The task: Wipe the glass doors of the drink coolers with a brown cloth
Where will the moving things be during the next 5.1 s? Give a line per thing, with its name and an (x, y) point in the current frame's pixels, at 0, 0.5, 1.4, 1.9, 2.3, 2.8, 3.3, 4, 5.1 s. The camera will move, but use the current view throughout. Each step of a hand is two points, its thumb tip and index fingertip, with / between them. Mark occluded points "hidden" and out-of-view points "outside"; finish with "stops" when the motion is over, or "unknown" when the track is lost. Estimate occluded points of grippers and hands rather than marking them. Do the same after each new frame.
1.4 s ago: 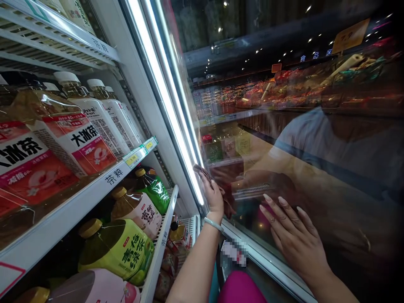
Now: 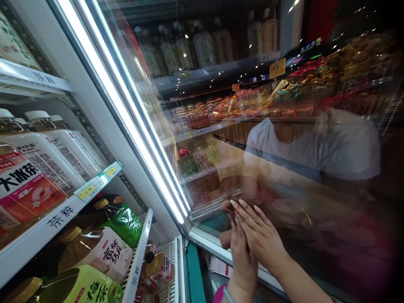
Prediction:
brown cloth: (232, 221) (248, 225) (308, 242) (336, 255) (357, 270) outside outside outside hidden
left hand: (241, 231)/(231, 212) (250, 235)/(239, 215) (307, 271)/(282, 234) (324, 273)/(310, 238) (334, 276)/(337, 253) (389, 294)/outside (397, 267)/outside (392, 231)/outside unknown
right hand: (242, 228)/(232, 209) (266, 235)/(253, 215) (325, 264)/(312, 236) (341, 258)/(331, 237) (367, 271)/(367, 250) outside outside outside unknown

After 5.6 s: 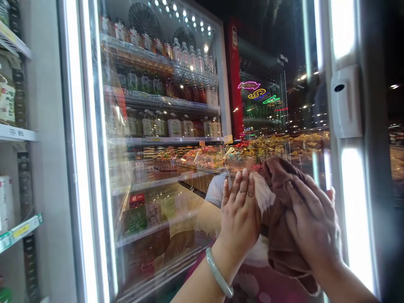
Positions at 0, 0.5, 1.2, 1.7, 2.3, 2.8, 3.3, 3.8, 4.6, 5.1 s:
brown cloth: (284, 221) (256, 208) (236, 223) (218, 201) (194, 203) (185, 195) (175, 184) (165, 181) (149, 197) (129, 181)
left hand: (250, 203)/(254, 176) (234, 200)/(233, 176) (212, 196)/(211, 174) (200, 193)/(196, 173) (184, 190)/(181, 171) (172, 187)/(171, 171) (155, 187)/(154, 170) (148, 188)/(145, 170) (130, 190)/(129, 174) (121, 189)/(119, 175)
right hand: (284, 204)/(286, 185) (260, 198)/(254, 181) (235, 204)/(220, 189) (217, 192)/(203, 178) (193, 194)/(181, 180) (181, 188)/(167, 177) (166, 177)/(154, 168) (156, 174)/(152, 168) (138, 192)/(129, 182) (119, 178)/(118, 169)

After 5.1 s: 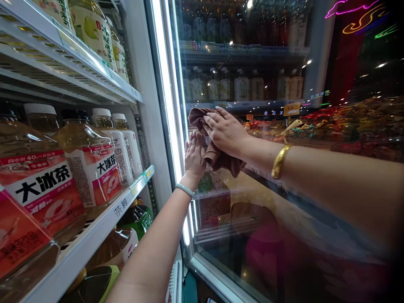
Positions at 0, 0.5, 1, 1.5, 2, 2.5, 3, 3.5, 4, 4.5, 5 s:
brown cloth: (215, 141) (227, 121) (216, 131) (200, 117) (213, 104) (243, 18) (277, 10) outside outside hidden hidden
left hand: (203, 151)/(200, 137) (208, 134)/(203, 119) (203, 115)/(201, 108) (188, 107)/(187, 99) (202, 106)/(200, 97) (233, 48)/(217, 9) (272, 53)/(253, 18) outside outside unknown
right hand: (209, 137)/(203, 129) (220, 110)/(211, 101) (210, 112)/(204, 108) (189, 96)/(186, 94) (203, 84)/(190, 82) (239, 22)/(219, 7) outside outside outside unknown

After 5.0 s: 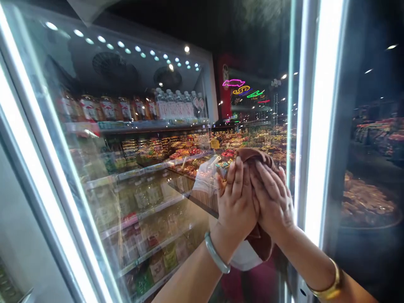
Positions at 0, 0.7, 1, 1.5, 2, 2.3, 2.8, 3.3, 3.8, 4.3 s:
brown cloth: (256, 195) (260, 189) (254, 160) (238, 150) (210, 158) (181, 162) (154, 159) (137, 156) (117, 155) (93, 167)
left hand: (249, 194)/(247, 170) (253, 177)/(259, 151) (250, 146)/(251, 117) (232, 137)/(229, 110) (202, 144)/(195, 117) (174, 149)/(169, 126) (144, 147)/(135, 125) (121, 139)/(112, 121) (100, 143)/(89, 126) (83, 156)/(68, 140)
right hand: (254, 191)/(252, 174) (257, 173)/(264, 152) (252, 145)/(257, 118) (235, 137)/(233, 110) (205, 144)/(195, 120) (176, 149)/(162, 128) (141, 146)/(130, 130) (114, 139)/(99, 121) (88, 141)/(74, 130) (59, 156)/(50, 149)

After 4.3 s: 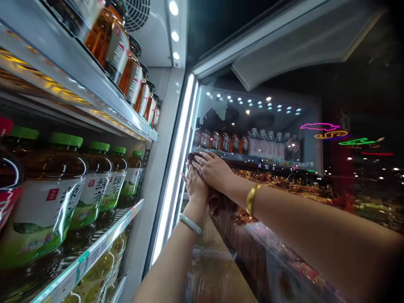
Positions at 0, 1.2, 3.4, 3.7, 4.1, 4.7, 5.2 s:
brown cloth: (208, 183) (256, 135) hidden hidden hidden hidden hidden
white-framed glass cooler door: (284, 219) (284, 219) outside outside outside outside outside
left hand: (204, 171)/(200, 157) (244, 123)/(237, 110) unknown
right hand: (198, 168)/(192, 161) (246, 115)/(237, 111) unknown

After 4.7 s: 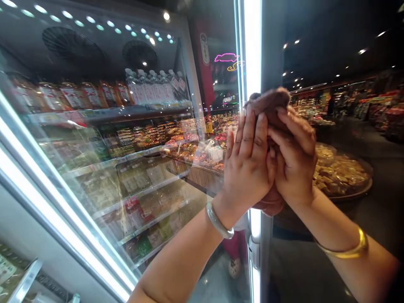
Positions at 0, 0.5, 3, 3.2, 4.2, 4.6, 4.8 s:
brown cloth: (270, 147) (272, 178) hidden hidden hidden hidden hidden
left hand: (270, 156)/(262, 121) (273, 194)/(261, 165) unknown
right hand: (273, 154)/(267, 129) (277, 187)/(278, 174) unknown

